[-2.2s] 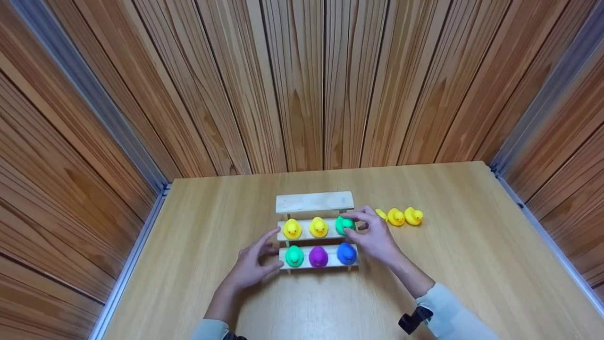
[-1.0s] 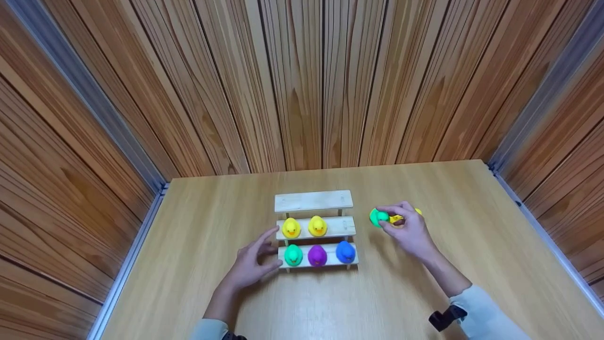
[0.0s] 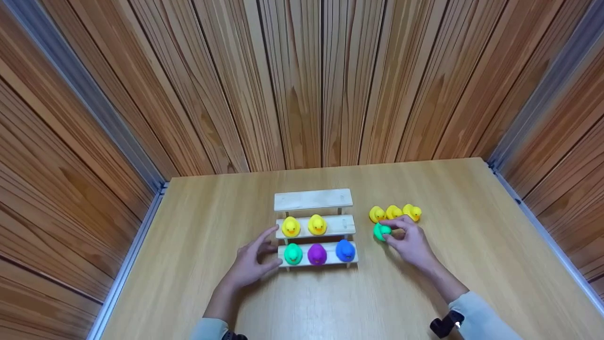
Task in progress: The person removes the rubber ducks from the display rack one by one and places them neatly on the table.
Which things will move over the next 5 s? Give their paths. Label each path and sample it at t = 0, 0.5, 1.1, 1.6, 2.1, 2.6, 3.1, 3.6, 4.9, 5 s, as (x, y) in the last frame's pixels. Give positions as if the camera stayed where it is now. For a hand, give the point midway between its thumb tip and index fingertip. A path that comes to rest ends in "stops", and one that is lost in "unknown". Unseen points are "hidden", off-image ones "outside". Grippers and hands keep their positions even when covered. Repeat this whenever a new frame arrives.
right hand: (385, 230) (385, 233) (384, 234) (387, 227) (372, 223) (344, 219) (326, 221) (319, 222) stops

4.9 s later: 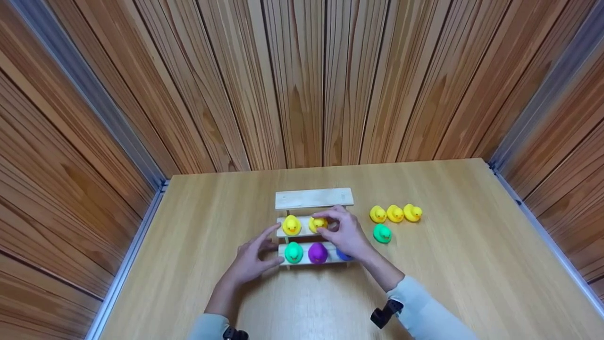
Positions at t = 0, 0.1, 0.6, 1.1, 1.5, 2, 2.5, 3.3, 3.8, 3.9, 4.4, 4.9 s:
yellow rubber duck: (318, 224) (318, 224) (324, 222) (340, 218) (352, 218) (373, 221) (394, 223) (402, 233) stops
right hand: (319, 224) (319, 223) (326, 221) (343, 219) (357, 218) (376, 222) (398, 223) (407, 233) (407, 234) (407, 234) (407, 233) (404, 226)

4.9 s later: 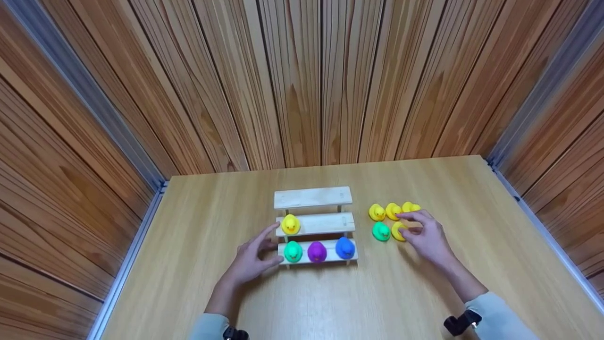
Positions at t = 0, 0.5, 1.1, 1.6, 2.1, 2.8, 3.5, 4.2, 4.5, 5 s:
yellow rubber duck: (291, 225) (291, 225) (291, 225) (291, 225) (291, 225) (290, 224) (290, 224) (296, 223) (302, 222) (323, 219)
right hand: (403, 224) (386, 218) (353, 218) (330, 217) (307, 219) (290, 223) (290, 225) (294, 222) (301, 223) (324, 219)

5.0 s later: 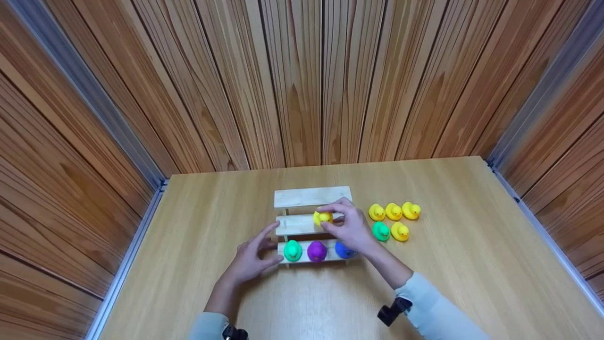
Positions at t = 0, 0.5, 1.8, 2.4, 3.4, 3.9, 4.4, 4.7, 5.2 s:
yellow rubber duck: (323, 218) (351, 215) (413, 216) (418, 223) stops
right hand: (324, 218) (354, 215) (416, 215) (422, 221) (422, 226) (420, 222) (403, 224) (389, 227) (363, 231)

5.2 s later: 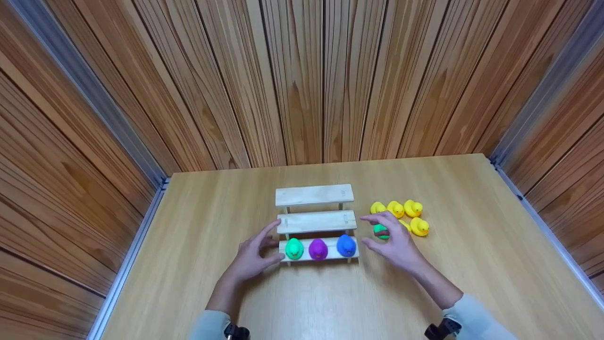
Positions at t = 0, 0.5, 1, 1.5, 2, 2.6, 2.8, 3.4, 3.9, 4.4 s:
blue rubber duck: (346, 246) (346, 246) (346, 247) (346, 245) (353, 243) (380, 233) (384, 235) (387, 248) stops
right hand: (365, 229) (350, 239) (345, 247) (344, 247) (354, 244) (380, 236) (386, 238) (389, 248) (389, 250) (391, 240)

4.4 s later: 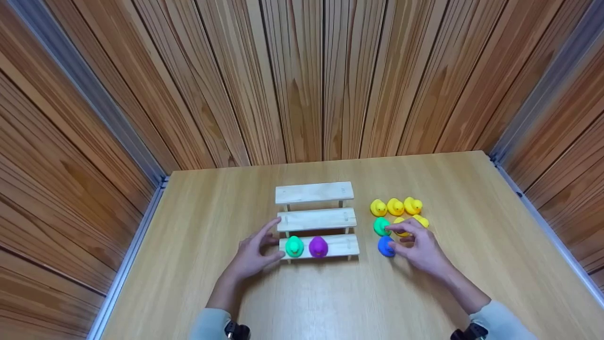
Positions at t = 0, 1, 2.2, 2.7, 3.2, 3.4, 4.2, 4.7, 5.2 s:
purple rubber duck: (318, 246) (318, 246) (318, 247) (318, 247) (321, 246) (328, 244) (363, 235) (391, 231) (406, 231)
right hand: (391, 237) (341, 242) (319, 250) (318, 249) (323, 247) (330, 245) (365, 236) (394, 232) (410, 233)

